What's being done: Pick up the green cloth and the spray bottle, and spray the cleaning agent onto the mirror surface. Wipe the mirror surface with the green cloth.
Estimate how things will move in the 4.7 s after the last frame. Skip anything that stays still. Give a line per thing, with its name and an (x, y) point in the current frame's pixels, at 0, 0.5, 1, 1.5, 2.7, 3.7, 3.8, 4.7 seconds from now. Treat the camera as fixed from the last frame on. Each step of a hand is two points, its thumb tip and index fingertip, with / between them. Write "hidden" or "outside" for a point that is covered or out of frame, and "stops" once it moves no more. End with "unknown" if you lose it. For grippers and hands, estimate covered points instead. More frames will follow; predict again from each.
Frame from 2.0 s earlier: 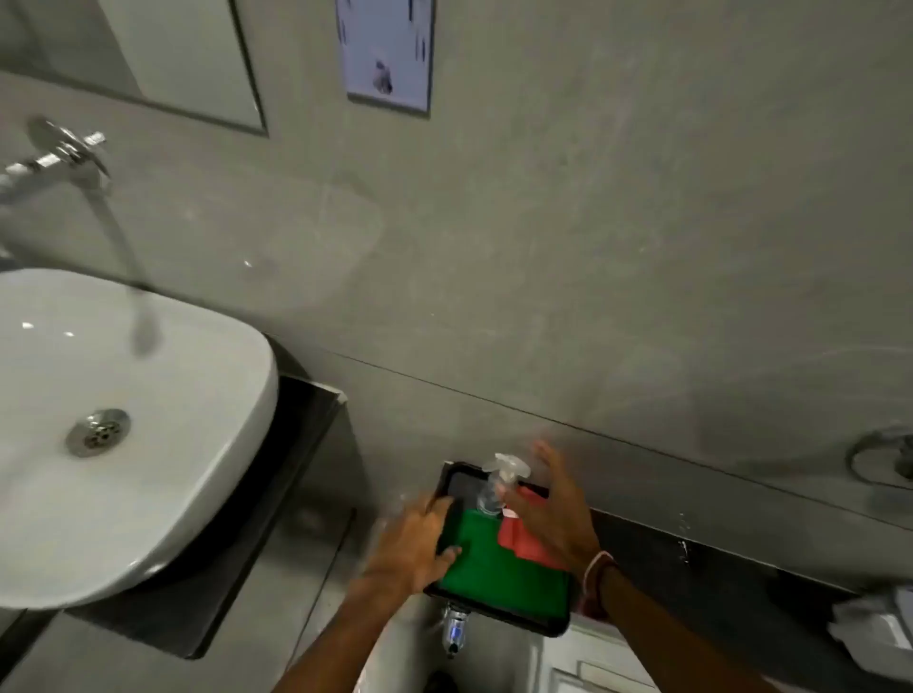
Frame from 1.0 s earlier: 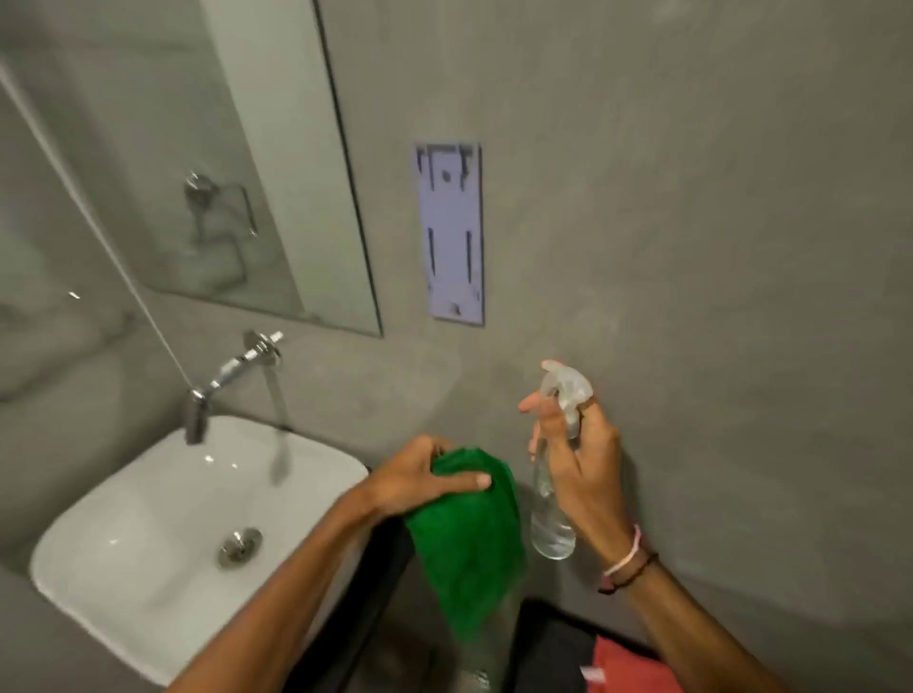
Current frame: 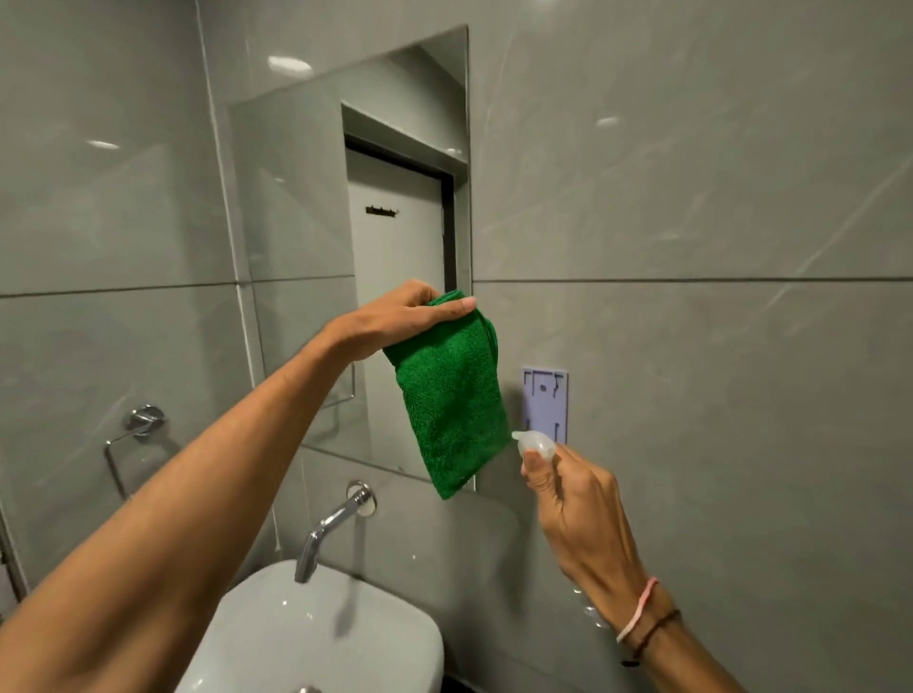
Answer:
green cloth: (451, 394) (504, 563) (509, 651) (512, 543) (438, 137) (324, 245) (365, 176) (334, 443)
clear spray bottle: (564, 526) outside outside stops
left hand: (475, 301)/(455, 342) (530, 476)/(497, 512) (533, 592)/(499, 616) (541, 450)/(511, 483) (471, 125)/(456, 77) (320, 217)/(294, 203) (380, 148)/(351, 119) (320, 430)/(301, 431)
right hand: (537, 449)/(524, 469) outside outside (525, 521)/(510, 520) (493, 155)/(497, 88) (472, 149)/(473, 82) (473, 150)/(475, 82) (466, 158)/(471, 118)

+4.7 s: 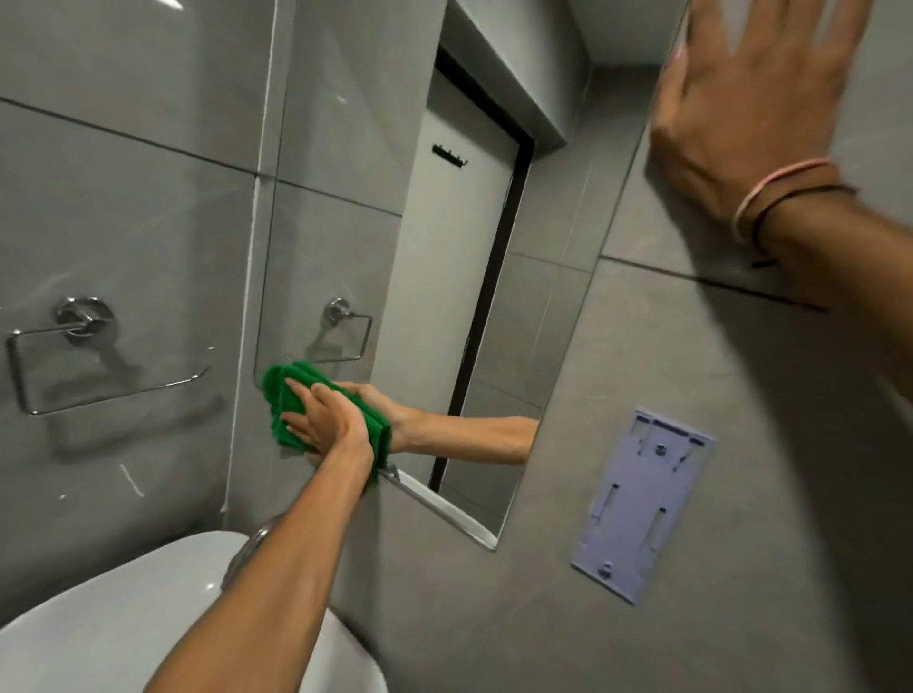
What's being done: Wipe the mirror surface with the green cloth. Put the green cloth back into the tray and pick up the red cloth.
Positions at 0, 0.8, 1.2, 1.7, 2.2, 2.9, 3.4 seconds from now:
green cloth: (325, 412) outside outside outside outside outside outside
left hand: (313, 391)/(288, 384) outside outside outside/(822, 343) outside outside outside
right hand: (682, 32)/outside outside outside outside outside outside outside

